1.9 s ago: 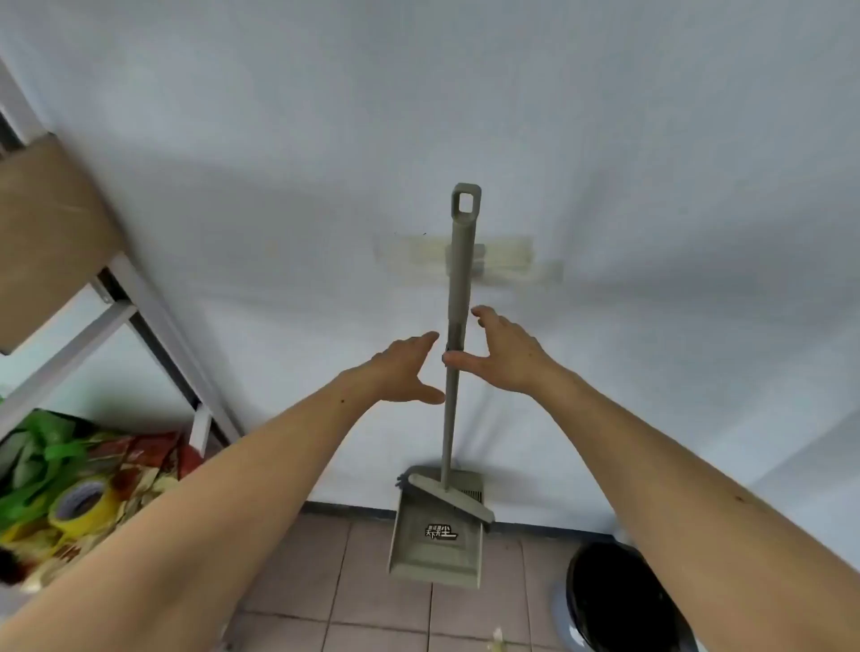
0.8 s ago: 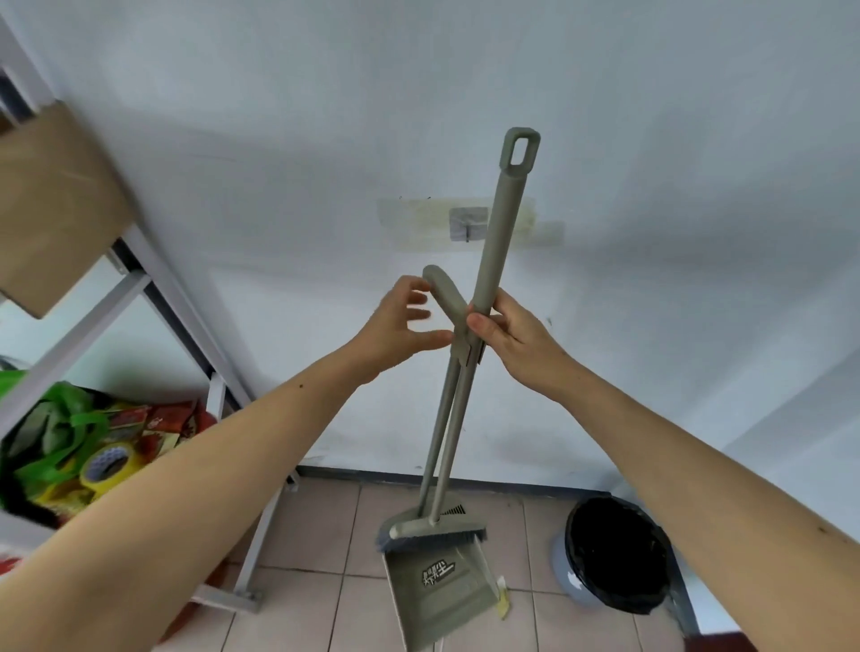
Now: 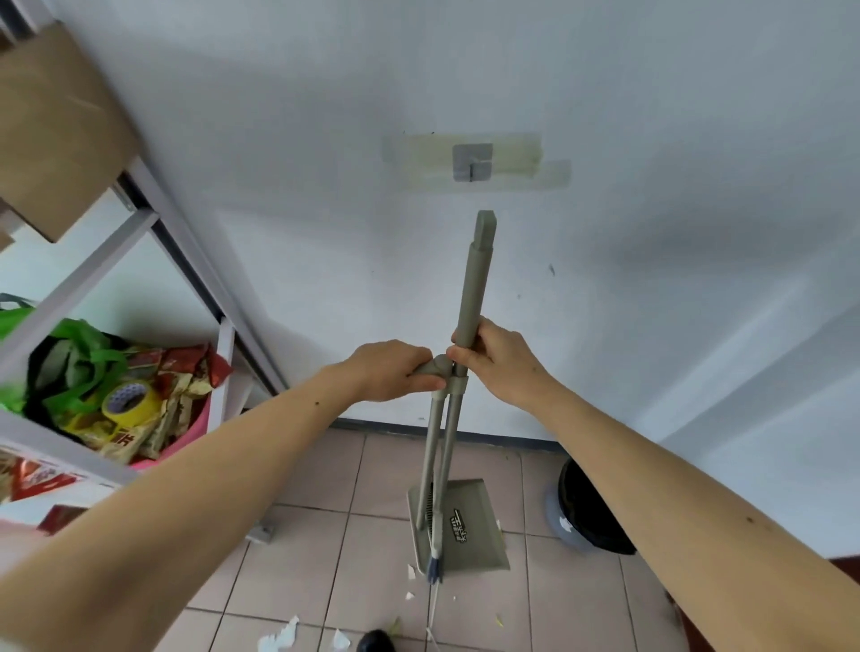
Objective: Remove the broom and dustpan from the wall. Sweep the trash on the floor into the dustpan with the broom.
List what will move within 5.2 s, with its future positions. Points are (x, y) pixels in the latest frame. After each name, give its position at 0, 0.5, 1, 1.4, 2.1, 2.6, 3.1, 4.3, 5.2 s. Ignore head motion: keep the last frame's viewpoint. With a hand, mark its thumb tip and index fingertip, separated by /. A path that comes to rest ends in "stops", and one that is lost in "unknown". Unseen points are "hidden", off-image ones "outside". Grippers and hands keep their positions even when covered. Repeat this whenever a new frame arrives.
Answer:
gray-green broom: (456, 401) (440, 438) (429, 454) (482, 470) (527, 548) (566, 603) outside outside outside
gray-green long-handled dustpan: (456, 524) (435, 521) (413, 512) (402, 519) (400, 551) (437, 623) outside outside outside
left hand: (442, 378)/(415, 379) (439, 413)/(406, 409) (424, 449)/(395, 432) (381, 441)/(355, 438) (398, 503)/(362, 514) (442, 594)/(406, 600) (418, 635)/(386, 635) outside outside
right hand: (450, 348)/(455, 347) (462, 356)/(434, 381) (434, 415)/(432, 430) (484, 468)/(486, 467) (564, 592)/(568, 615) outside outside outside outside

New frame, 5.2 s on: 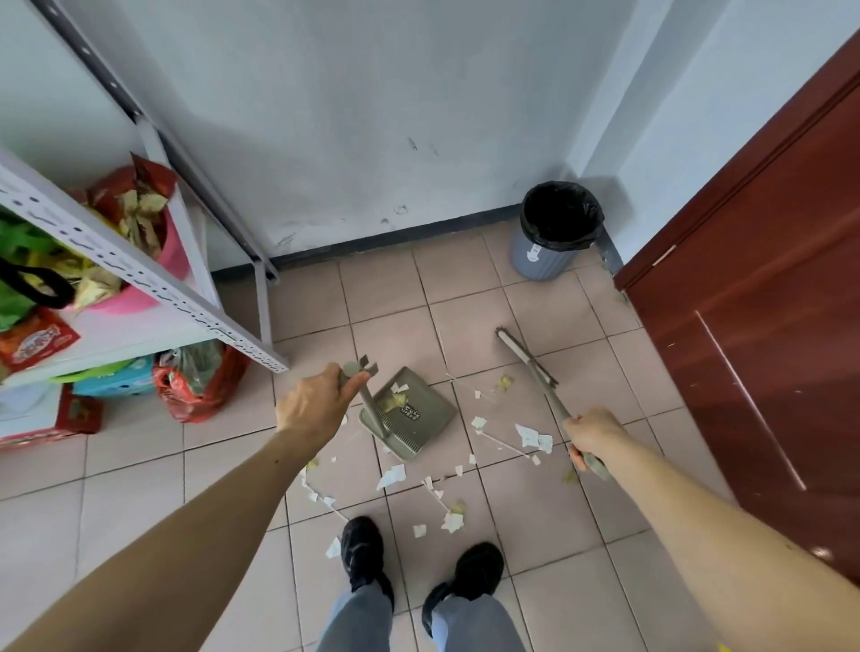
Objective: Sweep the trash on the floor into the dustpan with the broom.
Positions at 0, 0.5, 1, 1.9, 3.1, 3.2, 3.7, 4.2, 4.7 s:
gray-green broom: (551, 397) (455, 421) (464, 405) (503, 474) (472, 560) (476, 550) (436, 552) (455, 543) (371, 565)
gray-green long-handled dustpan: (407, 411) (383, 409) (346, 428) (362, 464) (396, 531) (389, 532) (355, 523) (319, 530) (283, 537)
left hand: (366, 371)/(336, 390) (358, 371)/(332, 383) (305, 394)/(278, 413) (333, 433)/(302, 445) (373, 483)/(340, 481) (359, 485)/(326, 486) (323, 480)/(294, 478) (294, 488)/(264, 494) (258, 498)/(236, 499)
right hand: (576, 432)/(575, 439) (483, 433)/(487, 446) (483, 429)/(479, 442) (540, 509)/(535, 521) (507, 588)/(500, 601) (506, 583)/(500, 589) (470, 590)/(471, 596) (475, 581)/(469, 588) (412, 607)/(411, 610)

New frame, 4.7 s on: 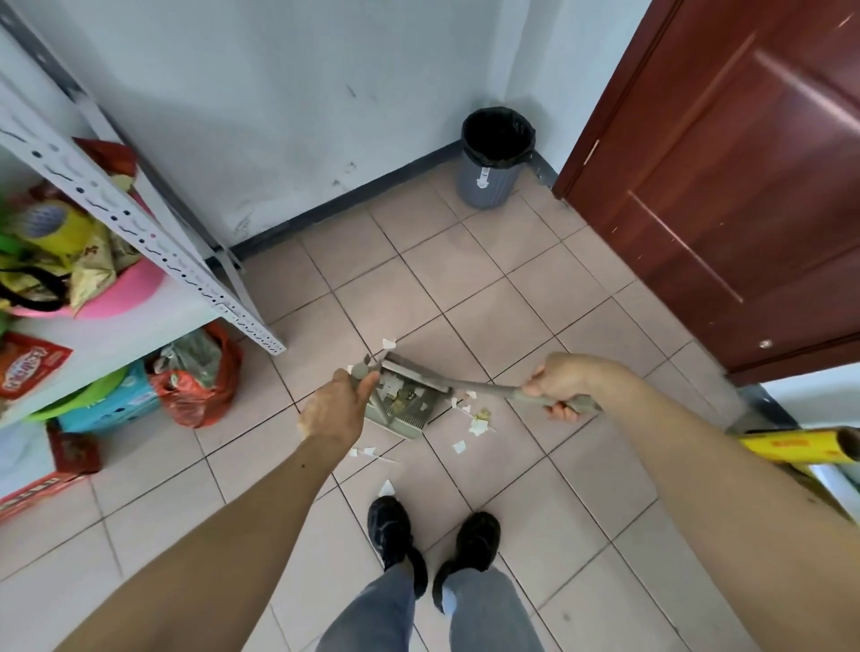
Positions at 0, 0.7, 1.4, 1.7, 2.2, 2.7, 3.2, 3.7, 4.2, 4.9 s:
gray-green broom: (486, 389) (468, 376) (441, 382) (421, 389) (367, 445) (322, 488) (324, 530) (434, 502) (479, 508) (478, 504)
gray-green long-handled dustpan: (402, 399) (381, 437) (349, 458) (314, 499) (244, 508) (217, 525) (224, 546) (278, 536) (347, 514) (376, 513)
pile of paper scraps and trash: (423, 406) (423, 406) (423, 406) (423, 406) (423, 406) (423, 406) (423, 406) (423, 406) (423, 406) (392, 452)
left hand: (373, 370)/(345, 389) (337, 420)/(313, 446) (297, 449)/(275, 473) (236, 501)/(218, 535) (183, 490)/(162, 513) (163, 498)/(147, 517) (160, 517)/(143, 535) (239, 507)/(210, 524) (312, 487)/(280, 493) (343, 481)/(311, 489)
right hand: (534, 398)/(531, 406) (491, 398)/(497, 408) (478, 390)/(477, 398) (453, 409)/(449, 416) (396, 464)/(407, 477) (369, 506)/(375, 495) (361, 547)/(366, 558) (466, 535)/(463, 548) (494, 549)/(495, 563) (509, 536)/(502, 551)

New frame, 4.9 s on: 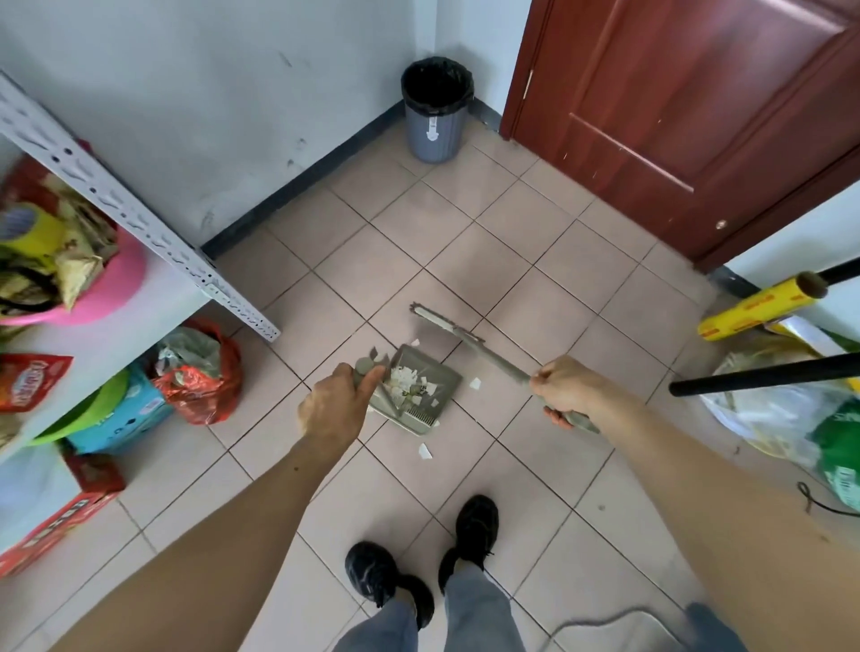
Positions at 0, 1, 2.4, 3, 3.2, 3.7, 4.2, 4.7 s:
gray-green broom: (503, 363) (530, 397) (471, 539) (419, 609) (395, 560) (320, 544) (291, 581) (286, 603)
gray-green long-handled dustpan: (414, 390) (399, 427) (344, 617) (314, 634) (277, 644) (199, 631) (195, 607) (188, 624)
pile of paper scraps and trash: (408, 386) (398, 411) (357, 531) (345, 532) (321, 539) (266, 539) (259, 519) (253, 534)
left hand: (379, 365)/(349, 386) (368, 397)/(334, 412) (278, 608)/(246, 627) (252, 626)/(225, 637) (195, 644)/outside (111, 650)/outside (133, 610)/(116, 629) (104, 629)/outside
right hand: (535, 381)/(532, 394) (563, 425)/(558, 435) (508, 576)/(506, 585) (459, 629)/(455, 646) (431, 591)/(425, 609) (351, 565)/(355, 578) (334, 586)/(342, 588) (324, 618)/(328, 634)

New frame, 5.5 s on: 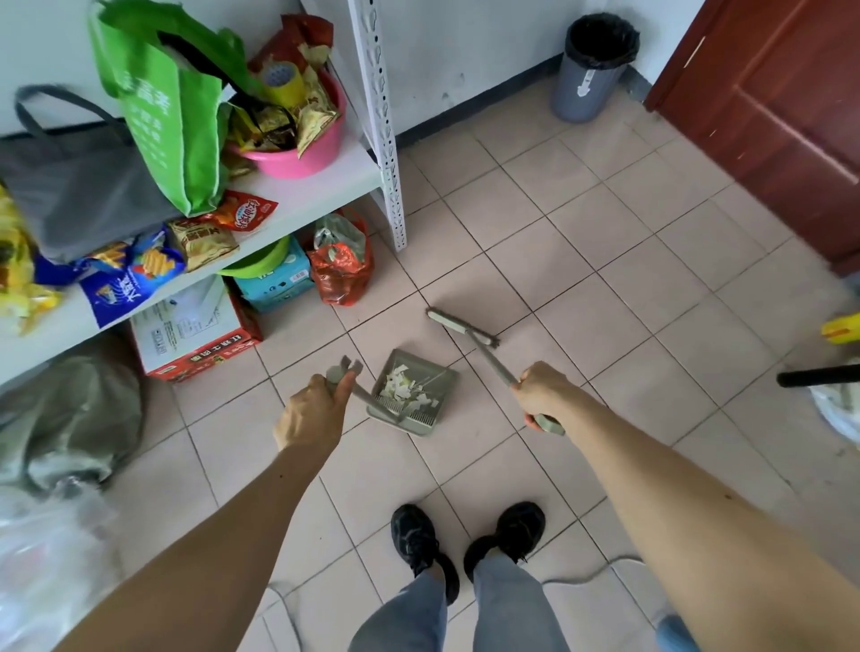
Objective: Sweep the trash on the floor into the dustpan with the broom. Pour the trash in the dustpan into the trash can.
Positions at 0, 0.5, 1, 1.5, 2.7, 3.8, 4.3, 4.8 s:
gray-green broom: (496, 363) (510, 352) (668, 218) (765, 54) outside outside outside outside
gray-green long-handled dustpan: (413, 391) (426, 360) (588, 211) (704, 46) outside outside outside outside
pile of paper scraps and trash: (404, 387) (422, 355) (587, 205) (705, 38) outside outside outside outside
left hand: (351, 370)/(323, 396) (401, 313)/(379, 345) (563, 137)/(545, 180) outside/(655, 1) outside outside outside outside
right hand: (520, 390)/(519, 398) (556, 366)/(554, 381) (707, 236)/(704, 250) (803, 69)/(796, 86) outside outside outside outside

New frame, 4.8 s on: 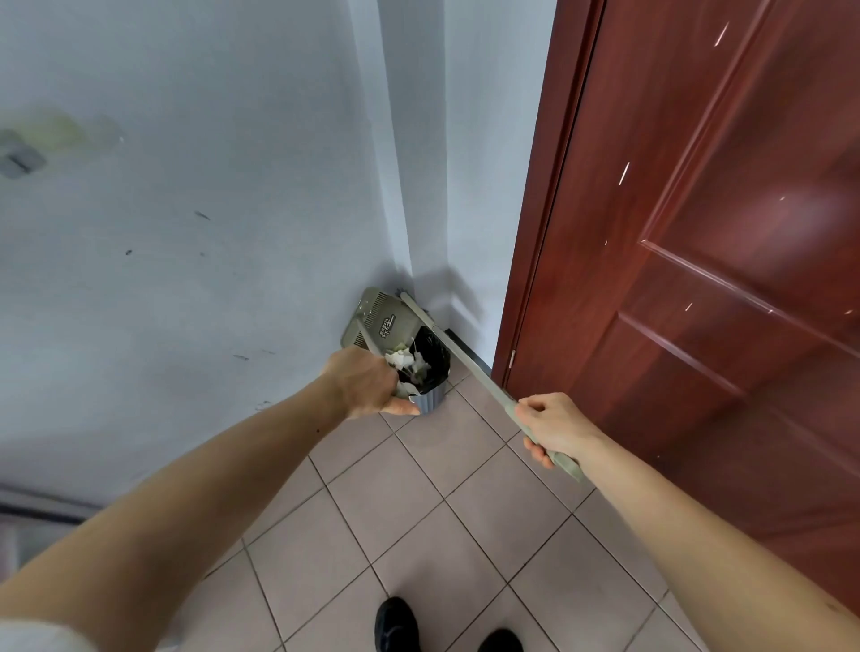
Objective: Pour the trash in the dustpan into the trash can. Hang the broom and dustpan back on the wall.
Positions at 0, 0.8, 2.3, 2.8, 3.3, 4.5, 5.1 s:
gray-green broom: (486, 380) (489, 393) (236, 349) (57, 309) (48, 202) (3, 160) (54, 203)
gray-green long-handled dustpan: (382, 328) (377, 343) (270, 546) (136, 494) (97, 344) (107, 313) (133, 339)
left hand: (420, 409)/(367, 387) (416, 434)/(374, 405) (207, 271)/(134, 265) (71, 289)/(58, 260) (63, 178)/(8, 174) outside (29, 167)/outside
right hand: (521, 410)/(515, 429) (528, 424)/(523, 442) (125, 195)/(161, 216) outside outside (6, 214)/(24, 198) (56, 249)/(75, 235)

